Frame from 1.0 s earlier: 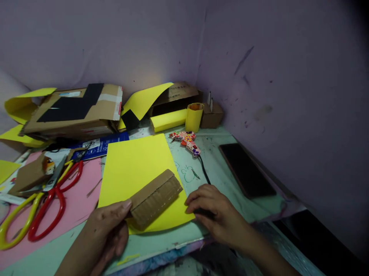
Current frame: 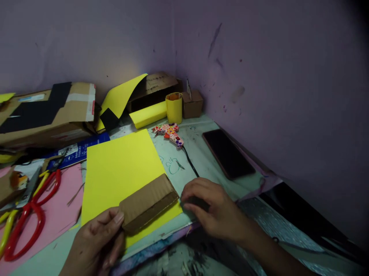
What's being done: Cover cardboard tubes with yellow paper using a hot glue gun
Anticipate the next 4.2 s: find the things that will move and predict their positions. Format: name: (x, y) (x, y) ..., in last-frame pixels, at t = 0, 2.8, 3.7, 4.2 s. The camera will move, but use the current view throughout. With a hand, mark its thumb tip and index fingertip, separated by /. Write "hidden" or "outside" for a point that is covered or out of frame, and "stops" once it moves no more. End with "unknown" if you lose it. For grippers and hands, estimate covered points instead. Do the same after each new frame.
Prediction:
brown cardboard tube: (149, 204) (138, 205) (149, 195) (150, 198)
left hand: (125, 211)/(116, 237) (121, 229)/(113, 225) (126, 204)/(121, 230) (128, 208)/(121, 235)
right hand: (188, 204)/(184, 205) (183, 207)/(176, 210) (179, 190)/(181, 193) (180, 189)/(182, 193)

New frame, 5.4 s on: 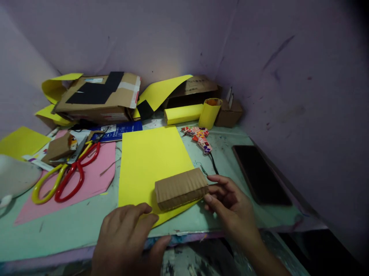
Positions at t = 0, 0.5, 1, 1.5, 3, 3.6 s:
brown cardboard tube: (181, 189) (184, 190) (183, 192) (184, 198) (181, 198) (178, 196)
left hand: (162, 228)/(157, 217) (155, 215)/(160, 222) (153, 213)/(157, 223) (149, 218)/(154, 219) (157, 217)/(158, 226) (155, 213)/(152, 227)
right hand: (205, 194)/(208, 180) (205, 195)/(211, 185) (204, 201)/(209, 188) (203, 206)/(209, 190) (202, 206)/(208, 191) (203, 204)/(204, 188)

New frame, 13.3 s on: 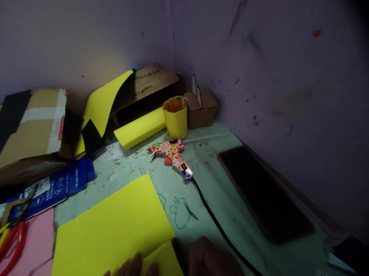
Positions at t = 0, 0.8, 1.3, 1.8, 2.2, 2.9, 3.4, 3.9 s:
yellow paper sheet: hidden hidden (106, 254) outside outside outside outside outside

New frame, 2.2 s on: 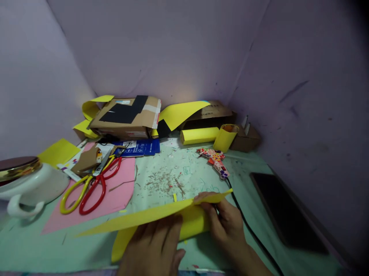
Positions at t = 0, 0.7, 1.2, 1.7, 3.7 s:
yellow paper sheet: (161, 219) (171, 203) (169, 203) (169, 198) (162, 191)
right hand: (206, 203)/(199, 209) (210, 198)/(205, 199) (206, 196)/(203, 203) (205, 196)/(202, 199) (206, 196)/(206, 205)

